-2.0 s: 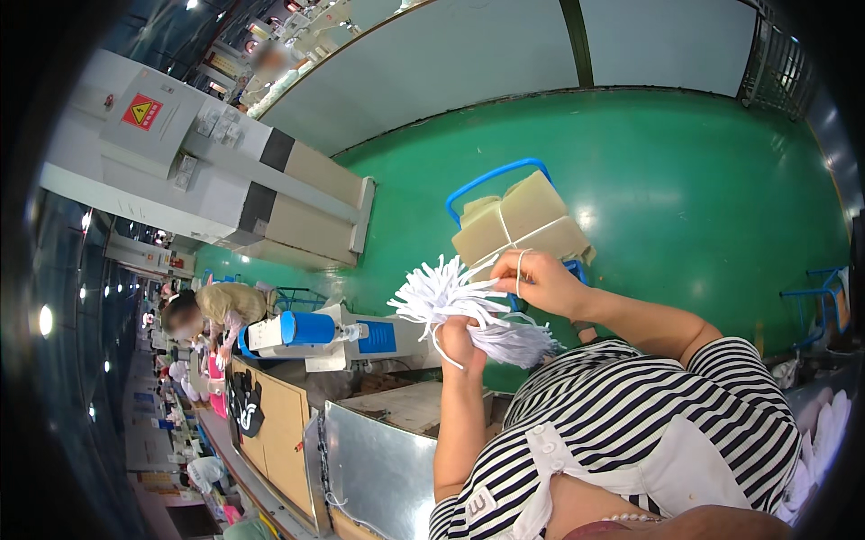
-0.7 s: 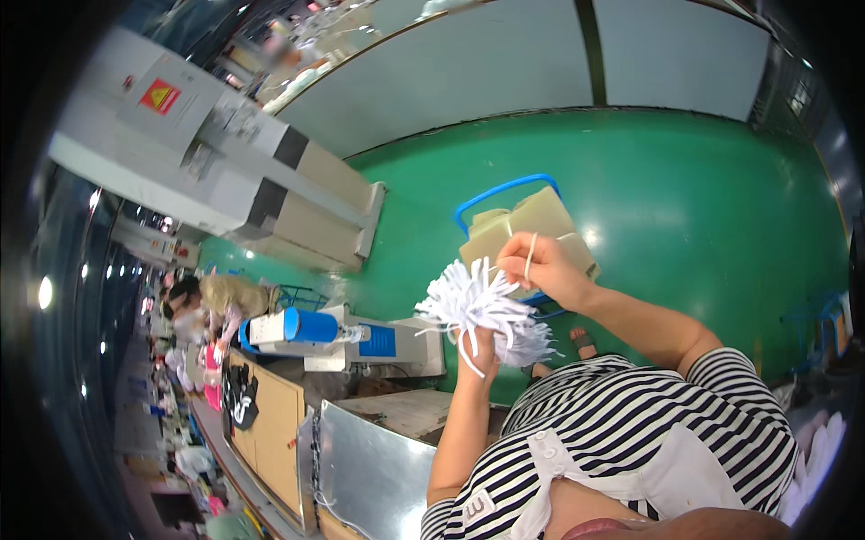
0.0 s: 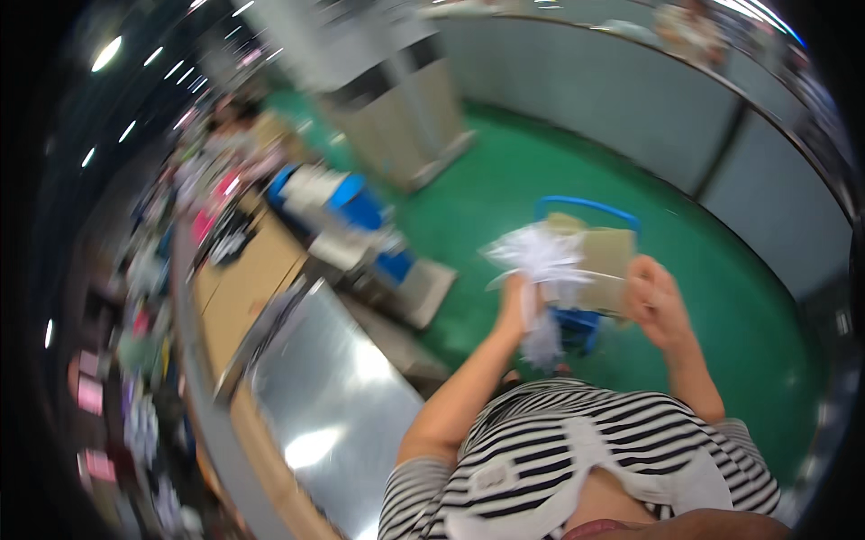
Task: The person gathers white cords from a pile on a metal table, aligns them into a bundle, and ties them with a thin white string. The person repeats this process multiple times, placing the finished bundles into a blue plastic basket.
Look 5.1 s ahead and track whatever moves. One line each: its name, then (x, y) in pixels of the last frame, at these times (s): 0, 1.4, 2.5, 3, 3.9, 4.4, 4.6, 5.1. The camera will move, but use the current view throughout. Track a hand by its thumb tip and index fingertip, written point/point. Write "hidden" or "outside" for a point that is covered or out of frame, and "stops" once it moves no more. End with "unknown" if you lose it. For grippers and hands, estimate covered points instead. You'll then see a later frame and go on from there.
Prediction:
bundle of white cords: (543, 277) (578, 294) (576, 277) (583, 276) (574, 255) (586, 265) (580, 259) (567, 272)
thin white tie band: hidden (627, 257) (702, 267) (648, 259) (690, 236) (635, 232) (631, 234) (617, 262)
left hand: (551, 284)/(555, 282) (588, 256)/(592, 250) (571, 251)/(585, 242) (574, 263)/(578, 251) (579, 240)/(583, 248) (581, 259)/(594, 254) (579, 261)/(590, 252) (571, 258)/(576, 256)
right hand: (643, 276)/(635, 270) (603, 260)/(599, 259) (672, 255)/(666, 247) (622, 251)/(617, 243) (672, 221)/(663, 214) (613, 222)/(609, 220) (612, 226)/(608, 232) (597, 269)/(591, 267)

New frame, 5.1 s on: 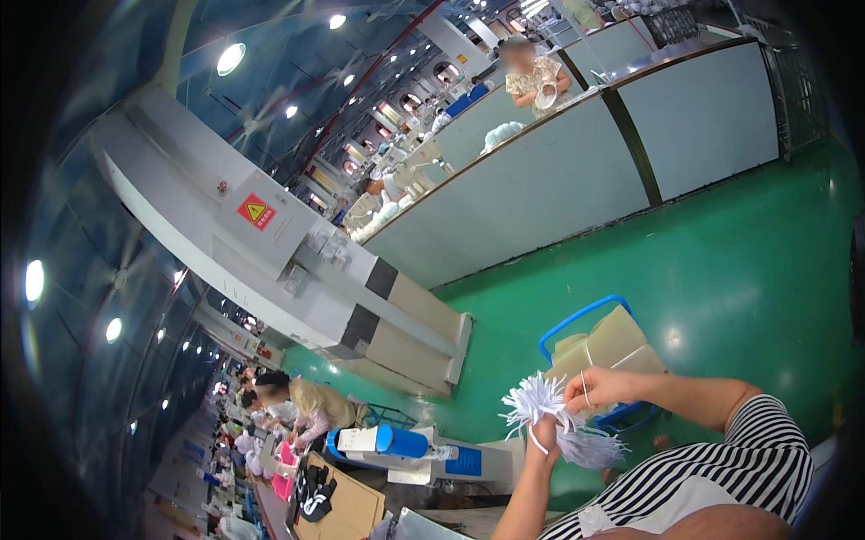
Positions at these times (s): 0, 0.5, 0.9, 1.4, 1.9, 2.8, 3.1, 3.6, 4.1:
bundle of white cords: (557, 420) (577, 397) (567, 409) (557, 409) (551, 423) (582, 419) (565, 417) (583, 428) (590, 426)
thin white tie band: (584, 389) (596, 355) (612, 378) (610, 382) (607, 390) (618, 389) (638, 374) (604, 398) (608, 396)
left hand: (558, 404)/(564, 397) (566, 396)/(573, 385) (565, 406)/(569, 399) (559, 414)/(562, 411) (548, 413)/(554, 406) (569, 413)/(570, 408) (566, 420)/(559, 411) (581, 417)/(571, 424) (588, 416)/(581, 412)
right hand: (569, 408)/(567, 407) (574, 364)/(566, 363) (592, 389)/(591, 387) (586, 394)/(585, 390) (587, 392)/(582, 392) (597, 403)/(596, 406) (615, 389)/(611, 391) (582, 409)/(580, 408) (584, 405)/(582, 409)

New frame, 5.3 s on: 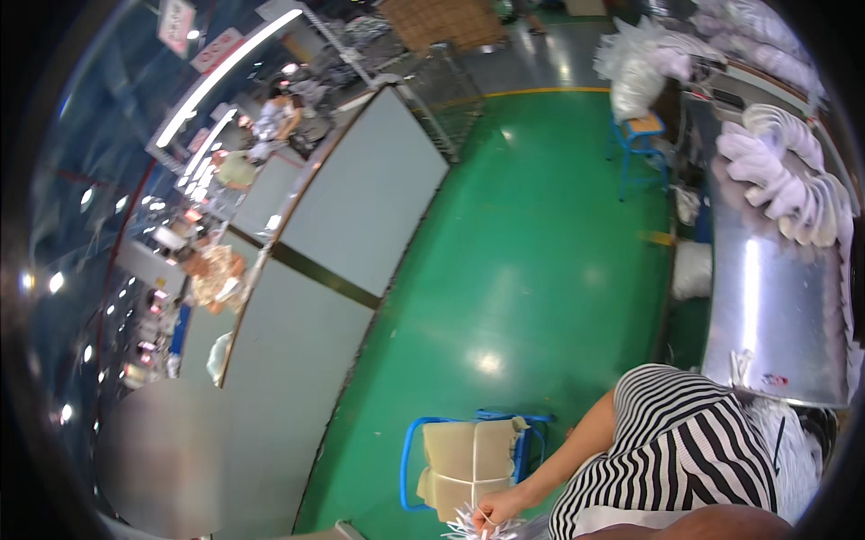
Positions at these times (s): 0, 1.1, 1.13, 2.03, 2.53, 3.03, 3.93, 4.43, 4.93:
bundle of white cords: (487, 528) (435, 522) (420, 539) outside (415, 512) (473, 507) (517, 524) (510, 515) (480, 504)
thin white tie band: (484, 516) (435, 441) (430, 444) (381, 457) (388, 453) (468, 498) (482, 501) (480, 500) (456, 480)
left hand: (472, 483)/(478, 474) (392, 538)/(398, 527) outside outside/(416, 533) (405, 516)/(416, 493) (468, 486)/(473, 480) (508, 499)/(510, 497) (514, 502)/(517, 500) (484, 492)/(480, 475)
right hand: (478, 530)/(482, 530) (422, 469)/(391, 442) (418, 472)/(385, 443) (376, 477)/(366, 477) (385, 473)/(385, 473) (504, 492)/(465, 533) (513, 486)/(471, 529) (506, 492)/(489, 510) (467, 467)/(459, 468)

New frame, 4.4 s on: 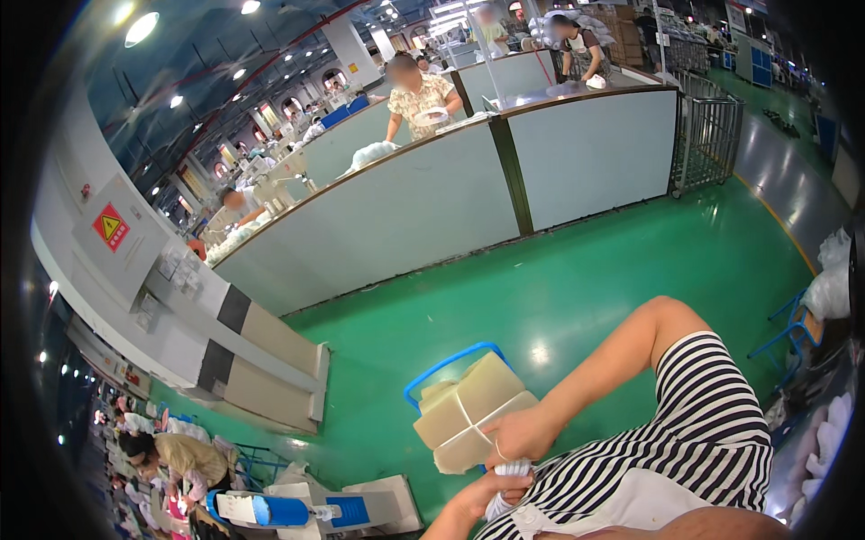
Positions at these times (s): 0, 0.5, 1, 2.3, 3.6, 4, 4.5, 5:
bundle of white cords: (510, 483) (501, 456) (514, 410) (520, 420) (445, 393) (477, 433) (489, 436) (491, 426)
thin white tie band: (500, 452) (506, 422) (495, 385) (493, 389) (467, 405) (467, 416) (473, 418) (480, 421)
left hand: (530, 477)/(529, 478) (520, 450)/(524, 434) (495, 409)/(499, 394) (526, 419)/(490, 386) (431, 392)/(415, 382) (476, 413)/(470, 398) (477, 442)/(478, 421) (483, 420)/(492, 410)
right hand: (524, 464)/(497, 465) (526, 420)/(519, 415) (521, 394)/(512, 386) (525, 408)/(510, 407) (487, 405)/(478, 368) (482, 421)/(458, 401) (496, 449)/(477, 429) (499, 428)/(490, 423)

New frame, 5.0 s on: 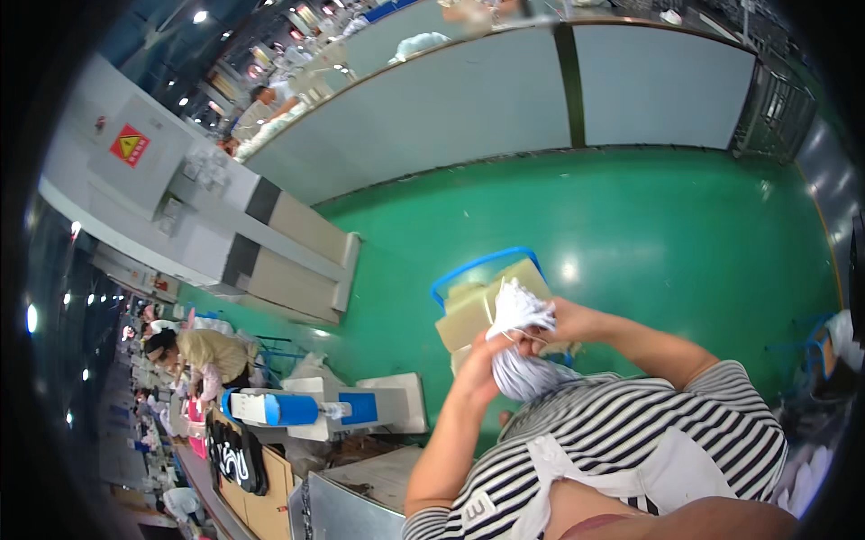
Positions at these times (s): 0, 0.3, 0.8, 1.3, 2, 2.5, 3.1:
bundle of white cords: (522, 344) (510, 331) (478, 340) (414, 422) (346, 513) (372, 511) outside
left hand: (516, 337)/(527, 327) (504, 320)/(509, 311) (491, 345)/(469, 337) (421, 410)/(410, 399) (343, 515)/(348, 505) (344, 520)/(346, 512) outside
right hand: (530, 348)/(521, 340) (528, 325)/(514, 299) (471, 330)/(464, 317) (369, 419)/(342, 405) unknown

